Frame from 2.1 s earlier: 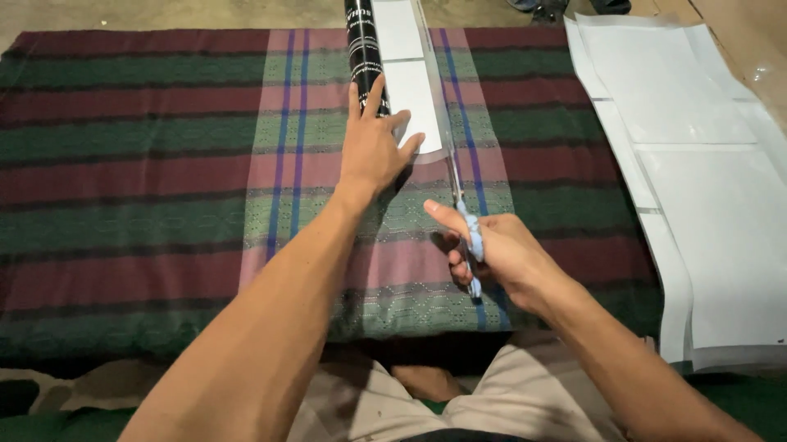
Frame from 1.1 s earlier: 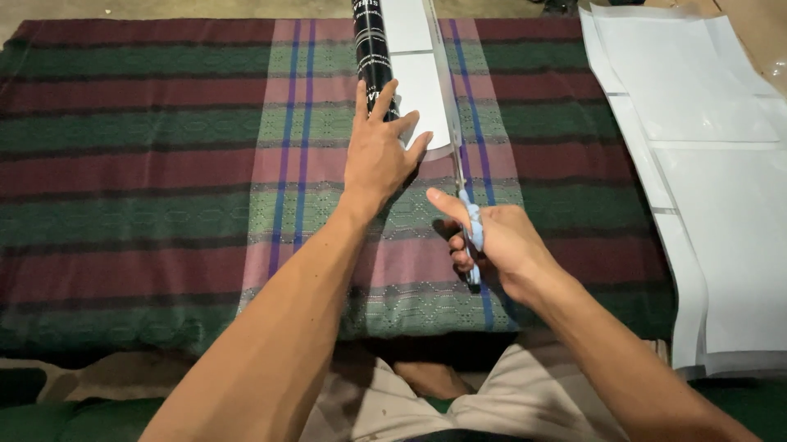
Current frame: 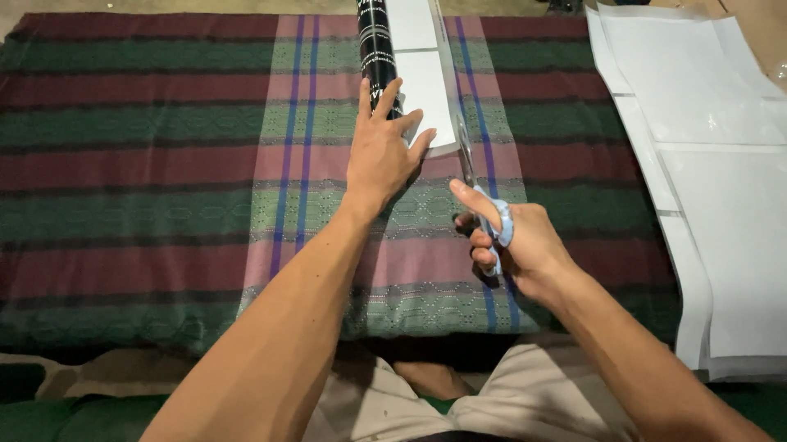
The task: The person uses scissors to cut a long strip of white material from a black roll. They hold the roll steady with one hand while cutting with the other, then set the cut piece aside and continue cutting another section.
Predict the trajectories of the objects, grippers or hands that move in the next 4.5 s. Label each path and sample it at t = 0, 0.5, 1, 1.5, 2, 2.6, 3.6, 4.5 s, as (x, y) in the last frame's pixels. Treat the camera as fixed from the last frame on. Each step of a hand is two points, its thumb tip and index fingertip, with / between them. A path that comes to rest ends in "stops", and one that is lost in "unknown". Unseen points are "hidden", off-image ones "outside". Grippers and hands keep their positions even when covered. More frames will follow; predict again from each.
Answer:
blue-handled scissors: (478, 196) (474, 184) (475, 177) (468, 168) (468, 152) (464, 137) (462, 125) (459, 106)
left hand: (437, 129)/(422, 114) (432, 126)/(422, 116) (433, 126)/(423, 115) (433, 125)/(422, 115) (429, 125)/(422, 118) (416, 129)/(421, 120) (413, 133)/(423, 121) (410, 134)/(421, 120)
right hand: (450, 184)/(453, 210) (440, 178)/(455, 205) (445, 165)/(444, 185) (439, 161)/(442, 177) (435, 136)/(442, 164) (435, 117)/(444, 149) (429, 103)/(446, 136) (427, 80)/(441, 109)

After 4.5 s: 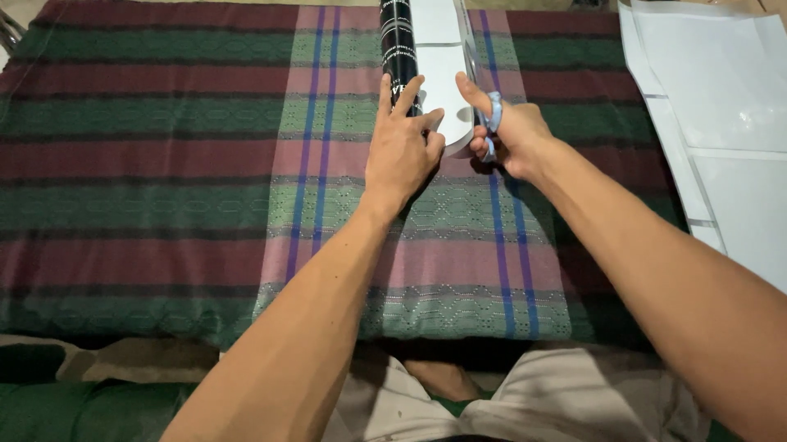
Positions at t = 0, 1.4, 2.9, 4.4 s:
blue-handled scissors: (484, 103) (486, 145) (482, 124) (482, 91)
black printed roll with white backing: (398, 49) (395, 68) (387, 66) (387, 52)
thin translucent strip: hidden hidden (492, 99) (496, 64)
left hand: (431, 131)/(442, 116) (427, 193)/(419, 190) (402, 128)/(410, 97) (403, 127)/(408, 96)
right hand: (454, 76)/(465, 106) (454, 128)/(472, 168) (451, 99)/(468, 137) (452, 67)/(471, 111)

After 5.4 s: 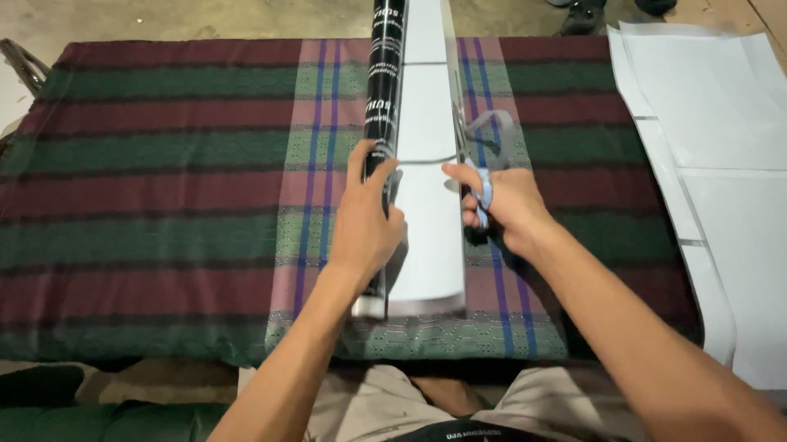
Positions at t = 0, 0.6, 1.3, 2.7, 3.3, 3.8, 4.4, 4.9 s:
blue-handled scissors: (472, 167) (471, 158) (473, 162) (469, 144) (465, 129) (465, 123) stops
thin translucent strip: (499, 118) (498, 113) (509, 116) (532, 124) (532, 126) (533, 120) (539, 120) (541, 120)
left hand: (393, 212)/(399, 168) (400, 156)/(403, 127) (391, 150)/(397, 127) stops
right hand: (442, 166)/(461, 189) (441, 150)/(460, 179) (443, 152)/(461, 181) (440, 127)/(462, 167) (437, 106)/(460, 147) (439, 100)/(452, 134) stops

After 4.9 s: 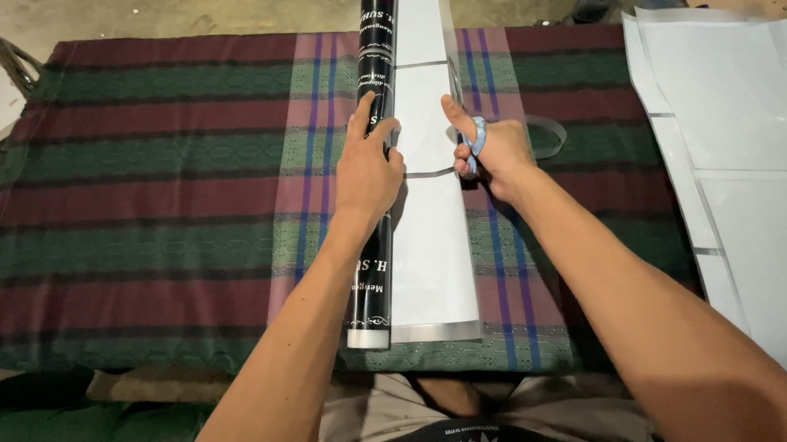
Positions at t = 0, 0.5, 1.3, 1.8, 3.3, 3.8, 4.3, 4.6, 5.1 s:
blue-handled scissors: (467, 120) (463, 102) (469, 144) (466, 135) (460, 107) (457, 102) (457, 94) (463, 118) (462, 118)
black printed roll with white backing: (374, 123) (373, 123) (367, 157) (369, 165) (365, 165) (365, 167) (366, 170) (359, 189) (361, 186)
thin translucent strip: (548, 123) (548, 118) (547, 108) (549, 112) (548, 108) (545, 103) (547, 97) (553, 99) (556, 99)
left hand: (390, 154)/(396, 128) (387, 152)/(397, 131) (385, 203)/(394, 167) (388, 155)/(387, 122) (383, 159)/(383, 118) (378, 160)/(383, 120) (369, 170)/(382, 121) (371, 176)/(377, 141) (386, 153)/(387, 122)
right hand: (438, 99)/(458, 140) (436, 78)/(452, 113) (439, 128)/(460, 167) (433, 115)/(458, 155) (433, 80)/(450, 117) (428, 75)/(450, 111) (430, 70)/(447, 100) (434, 94)/(449, 124) (432, 95)/(457, 133)

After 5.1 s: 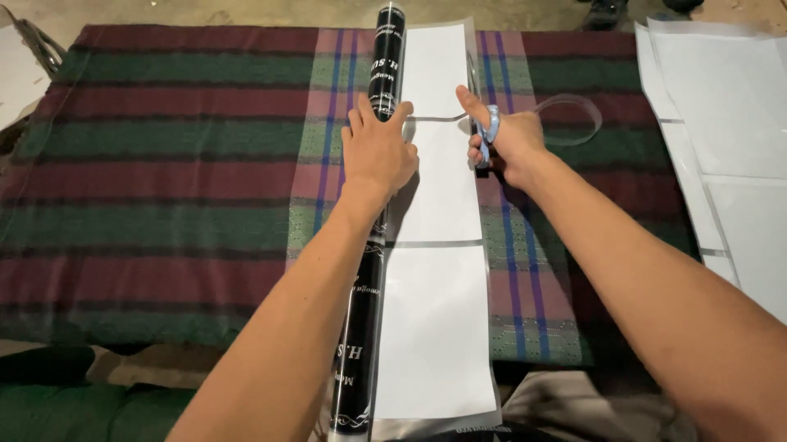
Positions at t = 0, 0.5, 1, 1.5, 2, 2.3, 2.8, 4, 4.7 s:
blue-handled scissors: (482, 113) (485, 101) (483, 93) (480, 96) (479, 82) (479, 70) (480, 68) (535, 98) (531, 68)
thin translucent strip: (575, 98) (580, 93) (581, 89) (579, 90) (570, 81) (569, 76) (568, 71) (567, 76) (554, 55)
right hand: (455, 88)/(476, 128) (457, 78)/(476, 121) (455, 69)/(474, 115) (455, 73)/(474, 116) (450, 62)/(474, 100) (452, 46)/(474, 89) (453, 43)/(470, 80) (533, 138)/(550, 129) (514, 107)/(539, 80)

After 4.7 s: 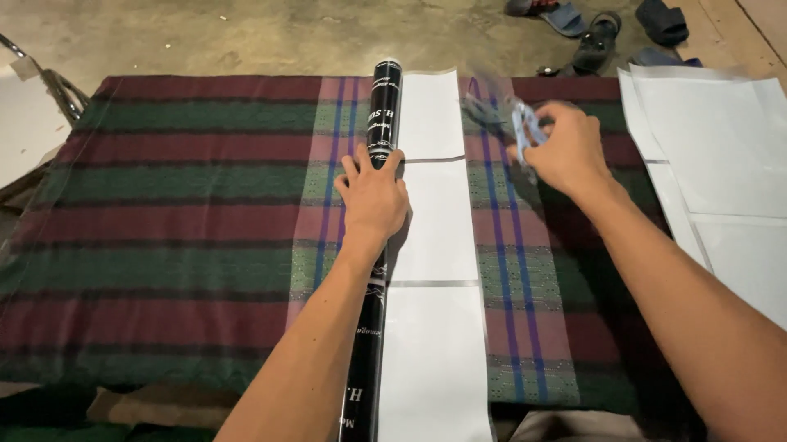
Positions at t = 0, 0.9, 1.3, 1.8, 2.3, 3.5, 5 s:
blue-handled scissors: (520, 117) (555, 90) (543, 114) (476, 179) (484, 170) (510, 172) (620, 131)
black printed roll with white backing: (378, 219) (378, 218) (379, 220) (372, 221) (383, 184) (326, 139) (382, 97)
thin translucent strip: (541, 106) (551, 38) hidden hidden hidden hidden hidden
left hand: (392, 182)/(400, 156) (392, 182)/(400, 157) (393, 184)/(400, 160) (385, 205)/(381, 143) (387, 226)/(375, 159) (325, 183)/(303, 159) (377, 163)/(368, 112)
right hand: (506, 152)/(529, 127) (541, 118)/(559, 127) (519, 139)/(552, 147) (456, 219)/(487, 207) (483, 210)/(496, 187) (483, 209)/(513, 191) (587, 161)/(625, 149)

